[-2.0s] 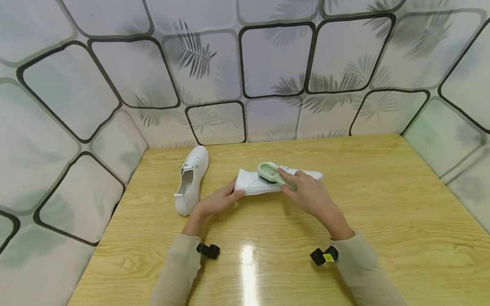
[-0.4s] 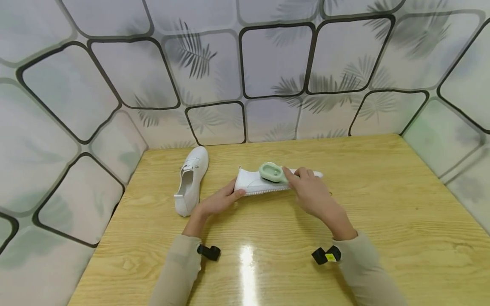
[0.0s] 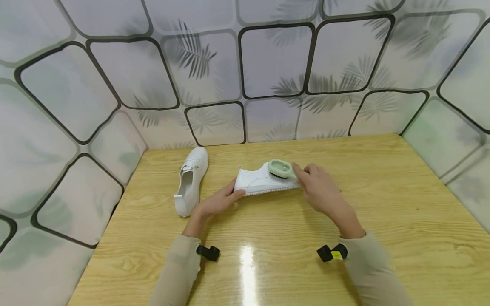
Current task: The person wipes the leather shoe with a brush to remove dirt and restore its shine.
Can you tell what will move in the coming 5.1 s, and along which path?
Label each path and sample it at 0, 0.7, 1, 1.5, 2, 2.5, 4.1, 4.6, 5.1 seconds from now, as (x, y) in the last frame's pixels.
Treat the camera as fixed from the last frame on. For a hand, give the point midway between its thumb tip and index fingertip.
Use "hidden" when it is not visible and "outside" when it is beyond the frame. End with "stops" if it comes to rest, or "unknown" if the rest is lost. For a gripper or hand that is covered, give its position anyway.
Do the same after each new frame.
pale green shoe brush: (289, 172) (292, 178) (292, 173) (300, 175) (311, 176) (318, 172) stops
right hand: (293, 175) (302, 175) (303, 173) (310, 173) (318, 173) (323, 171) (324, 170) unknown

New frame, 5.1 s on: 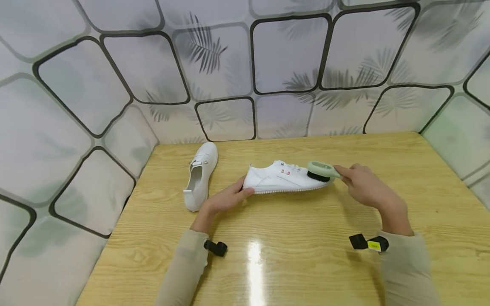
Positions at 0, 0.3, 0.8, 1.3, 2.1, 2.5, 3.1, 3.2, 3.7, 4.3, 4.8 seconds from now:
white leather shoe: (286, 179) (284, 180) (281, 180) (278, 185) (279, 168) (282, 167) (276, 182) (279, 183) (281, 179) (283, 178) (278, 180)
pale green shoe brush: (329, 172) (316, 176) (308, 177) (291, 175) (266, 176) (267, 179) (296, 173) (287, 172) (304, 169) (323, 172) (300, 172)
right hand: (333, 172) (325, 175) (313, 174) (296, 175) (270, 177) (274, 178) (299, 173) (293, 173) (307, 170) (326, 172) (309, 172)

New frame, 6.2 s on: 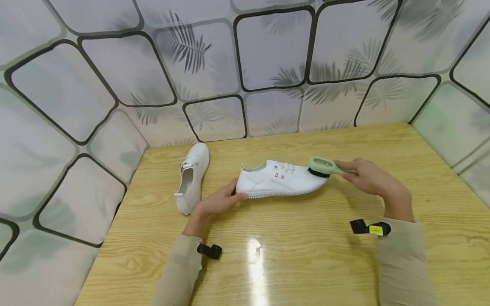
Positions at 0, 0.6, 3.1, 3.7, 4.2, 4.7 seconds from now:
right hand: (333, 168) (333, 174) (325, 182) (325, 178) unknown

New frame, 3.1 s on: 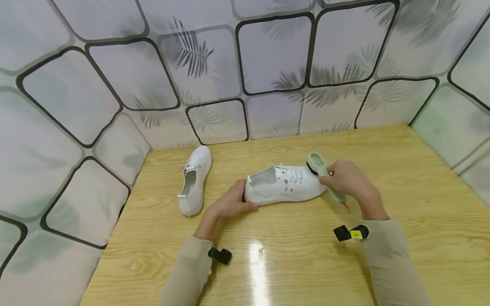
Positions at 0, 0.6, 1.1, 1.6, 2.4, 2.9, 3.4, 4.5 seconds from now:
white leather shoe: (286, 186) (286, 185) (287, 185) (286, 185) (286, 184) (285, 182) (284, 180) (279, 168)
pale green shoe brush: (322, 171) (328, 172) (331, 171) (334, 170) (333, 175) (332, 178) (322, 176) (294, 187)

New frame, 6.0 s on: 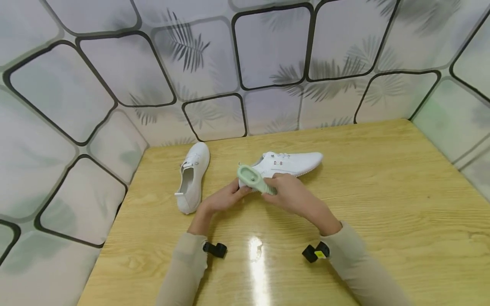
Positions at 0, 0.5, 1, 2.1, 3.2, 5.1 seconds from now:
white leather shoe: (279, 166) (277, 170) (278, 170) (283, 182) (282, 176) (278, 177)
pale green shoe brush: (259, 183) (318, 162) (329, 157) (323, 163) (316, 162) (297, 167)
left hand: (251, 180) (250, 181) (249, 179) (252, 192) (244, 172) (249, 171)
right hand: (267, 190) (318, 169) (330, 162) (324, 176) (318, 173) (306, 173)

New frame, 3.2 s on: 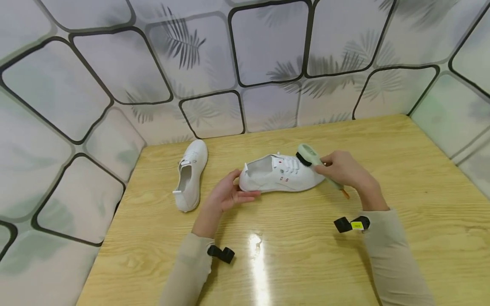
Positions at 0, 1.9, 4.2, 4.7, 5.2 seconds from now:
pale green shoe brush: (315, 160) (296, 165) hidden hidden (298, 159)
right hand: (317, 170) (305, 171) unknown

